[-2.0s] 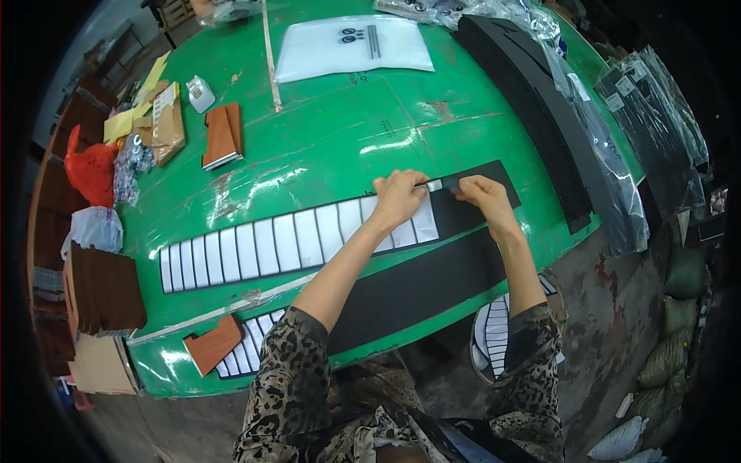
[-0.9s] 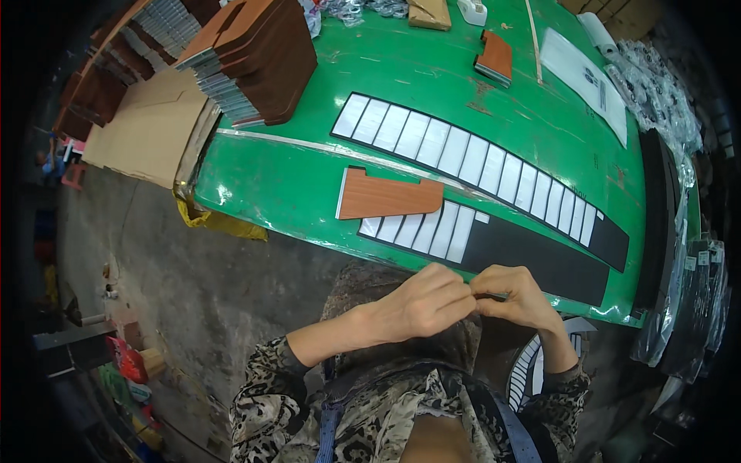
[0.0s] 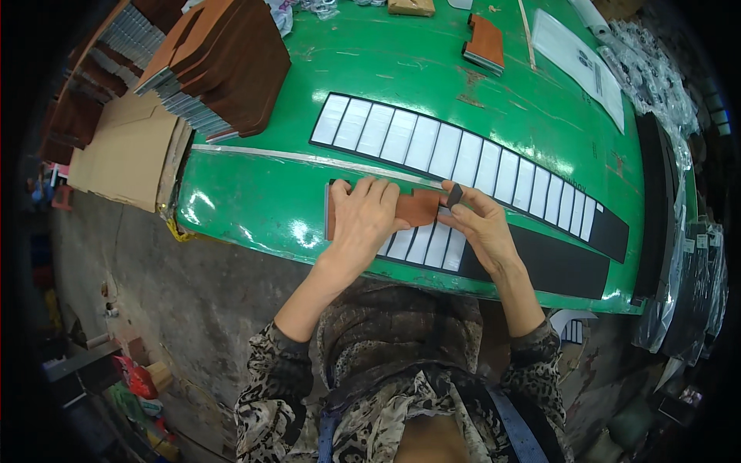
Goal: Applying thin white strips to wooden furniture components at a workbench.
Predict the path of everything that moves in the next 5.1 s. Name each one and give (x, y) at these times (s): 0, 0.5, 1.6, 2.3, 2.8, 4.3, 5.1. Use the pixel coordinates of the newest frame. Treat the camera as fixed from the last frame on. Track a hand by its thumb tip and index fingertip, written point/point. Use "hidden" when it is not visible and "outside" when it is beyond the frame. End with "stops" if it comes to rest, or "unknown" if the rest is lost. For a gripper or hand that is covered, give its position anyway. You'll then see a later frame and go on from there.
brown notched wooden panel: (388, 211) (394, 236) (388, 239) (387, 240) (386, 228) stops
small black adhesive pad: (454, 196) (446, 227) (436, 231) (436, 231) (431, 221) (435, 226) (438, 224)
left hand: (401, 222)/(397, 194) (404, 246)/(412, 229) (407, 247)/(415, 231) (407, 247)/(415, 232) (392, 240)/(409, 220) (395, 244)/(411, 224) (399, 242)/(424, 222)
right hand: (451, 208)/(446, 189) (455, 240)/(452, 218) (450, 241)/(443, 221) (448, 241)/(442, 218) (446, 232)/(446, 205) (430, 239)/(428, 215) (431, 236)/(426, 215)

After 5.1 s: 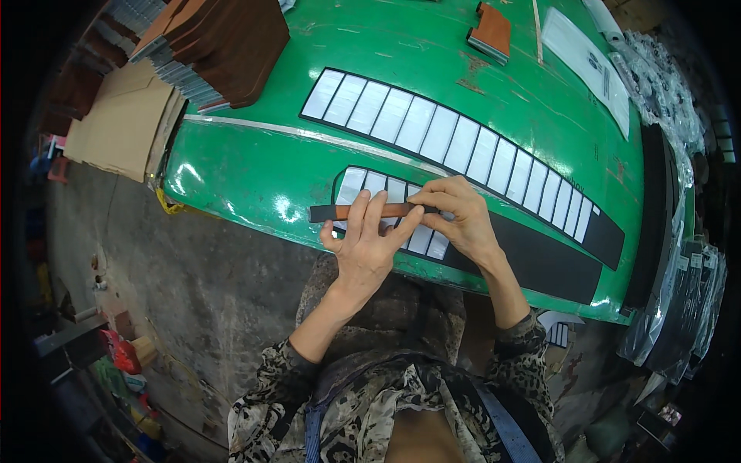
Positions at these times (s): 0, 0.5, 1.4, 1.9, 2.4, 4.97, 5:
brown notched wooden panel: (373, 212) (373, 216) (370, 207) (383, 186) (503, 50) (497, 23) (497, 23)
brown notched wooden panel: hidden hidden (169, 17) (169, 17) (169, 17) (387, 217) (384, 215)
small black adhesive pad: (426, 210) (427, 212) (413, 210) (404, 181) hidden hidden hidden
left hand: (384, 225)/(411, 206) (384, 231)/(413, 215) (379, 218)/(388, 205) (374, 202)/(370, 175) (330, 139)/(336, 105) (344, 228)/(335, 211) (341, 229)/(331, 212)
right hand: (418, 222)/(414, 199) (425, 210)/(419, 205) (422, 201)/(411, 194) (424, 209)/(426, 174) (520, 58)/(521, 52) (452, 245)/(468, 220) (453, 245)/(469, 222)

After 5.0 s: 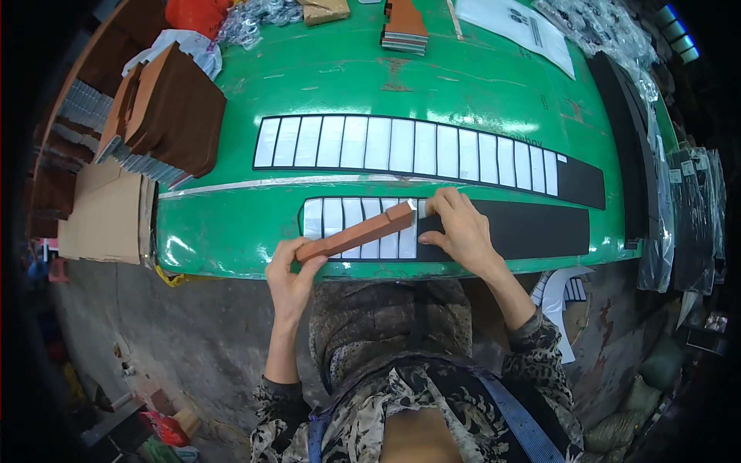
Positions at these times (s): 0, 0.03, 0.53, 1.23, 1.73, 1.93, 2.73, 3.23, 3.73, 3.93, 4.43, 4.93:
brown notched wooden panel: (355, 233) (353, 232) (337, 224) (347, 236) (348, 228) (341, 231) (326, 236) (328, 235) (328, 235) (330, 236) (343, 229) (344, 230)
small black adhesive pad: (430, 222) (430, 222) (463, 209) (457, 206) (466, 201) (390, 238) (315, 243) (317, 243) (318, 244) (319, 241) (313, 242) (300, 247)
left hand: (320, 255)/(307, 242) (317, 256)/(304, 244) (385, 278)/(380, 265) (331, 213)/(329, 189) (309, 253)/(298, 236) (317, 252)/(305, 237) (319, 250)/(310, 239) (320, 252)/(310, 240) (319, 252)/(309, 239) (320, 249)/(310, 237) (314, 248)/(303, 232) (293, 254)/(292, 242)
right hand: (426, 239)/(432, 211) (426, 240)/(433, 213) (445, 208)/(458, 206) (449, 217)/(452, 200) (459, 213)/(464, 196) (378, 258)/(377, 234) (322, 255)/(313, 237) (323, 256)/(313, 237) (325, 256)/(313, 237) (332, 253)/(317, 224) (329, 247)/(317, 232) (430, 216)/(432, 189)

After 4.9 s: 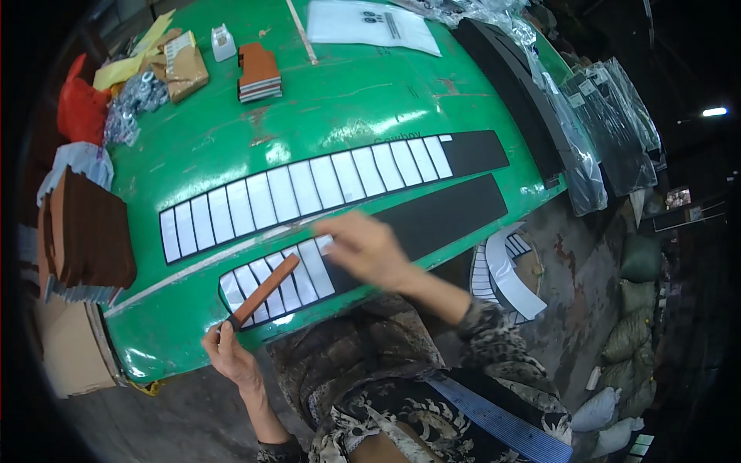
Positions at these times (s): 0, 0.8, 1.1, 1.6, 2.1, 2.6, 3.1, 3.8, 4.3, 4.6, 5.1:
small black adhesive pad: (233, 322) (229, 322) (221, 320) (236, 320) (251, 325) (253, 324) (249, 324) (243, 325) (240, 327) (240, 329) (232, 326)
small black adhesive pad: hidden (450, 153) (476, 146) (327, 235) (295, 264) (295, 264) (295, 264) (297, 262) (298, 265) (299, 266) (285, 267)
left hand: (231, 330)/(223, 321) (242, 329)/(240, 311) (263, 315)/(263, 298) (292, 297)/(278, 278) (297, 293)/(290, 278) (298, 292)/(292, 277) unknown
right hand: (328, 251)/(318, 227) (449, 164)/(453, 142) (466, 148)/(471, 142) (327, 258)/(322, 229) (307, 274)/(289, 258) (306, 274)/(288, 258) (304, 274)/(286, 258) (312, 266)/(297, 246) (317, 274)/(288, 261) (324, 267)/(294, 246) (293, 267)/(275, 237)

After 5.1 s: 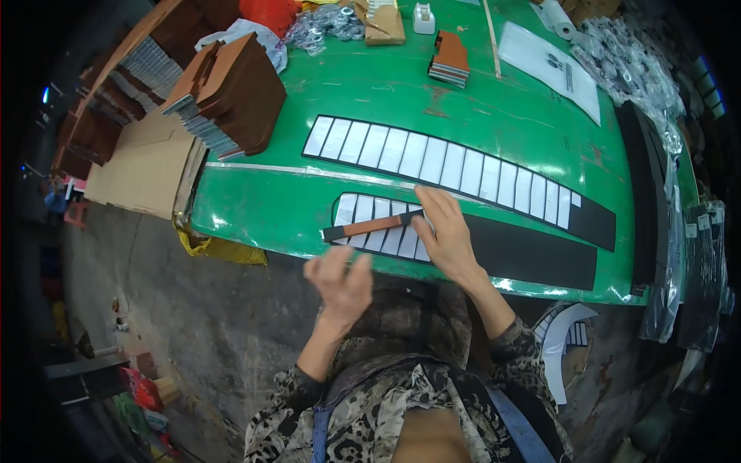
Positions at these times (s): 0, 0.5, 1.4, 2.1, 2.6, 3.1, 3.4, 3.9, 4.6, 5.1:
brown notched wooden panel: (374, 226) (372, 236) (453, 104) (460, 70) stops
brown notched wooden panel: (191, 74) (191, 74) (191, 74) (188, 76) (408, 212) (381, 305) (378, 307) (392, 218) (390, 219) (384, 223)
small black adhesive pad: (333, 234) (341, 247) hidden hidden hidden hidden hidden hidden hidden hidden
small black adhesive pad: hidden hidden hidden hidden hidden hidden hidden (447, 240) (451, 231) (368, 226)
left hand: (366, 262)/(358, 242) (342, 245)/(333, 237) (390, 148)/(383, 139) (223, 80)/(206, 60) (360, 233)/(357, 212) (378, 281)/(383, 243) (359, 271)/(361, 254) (357, 233)/(348, 220) (359, 236)/(350, 218) (365, 240)/(358, 224)
right hand: (416, 221)/(418, 188) (394, 193)/(391, 176) (472, 114)/(467, 110) (487, 83)/(484, 84) (427, 221)/(425, 201) (408, 278)/(391, 259) (391, 283)/(385, 259) (443, 257)/(449, 229) (438, 239)/(447, 221) (372, 243)/(364, 218)

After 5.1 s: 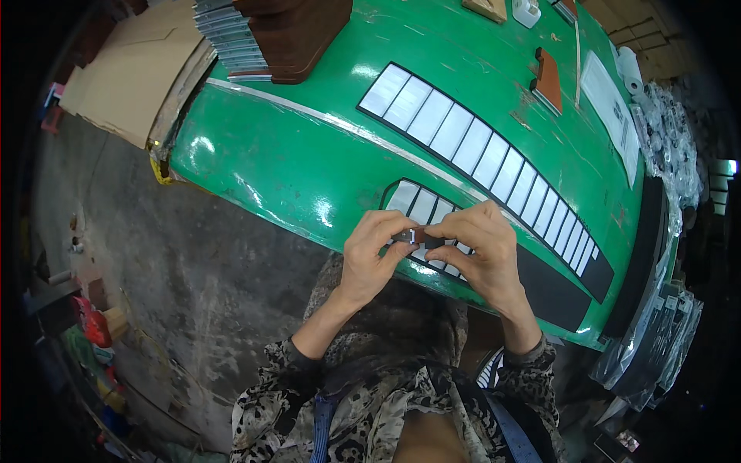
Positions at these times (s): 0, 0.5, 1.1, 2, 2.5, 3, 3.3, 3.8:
brown notched wooden panel: (446, 236) (444, 235) (447, 237) (428, 221) (427, 221) (435, 217) (437, 219) (447, 227)
small black adhesive pad: (433, 240) (427, 237) (426, 236) (400, 225) (387, 223) (399, 216) (397, 217) (398, 226)
small black adhesive pad: hidden hidden hidden hidden (584, 261) (595, 274) (574, 257) (502, 233)
left hand: (409, 242)/(409, 224) (411, 244)/(411, 225) (412, 244)/(410, 224) (384, 229)/(401, 217) (377, 226)/(382, 213) (391, 219)/(402, 205) (394, 224)/(410, 210) (454, 249)/(469, 226)
right hand: (430, 258)/(434, 230) (427, 252)/(425, 225) (424, 252)/(424, 225) (500, 259)/(515, 238) (577, 272)/(589, 254) (586, 265)/(596, 271) (561, 255)/(572, 248) (496, 244)/(507, 223)

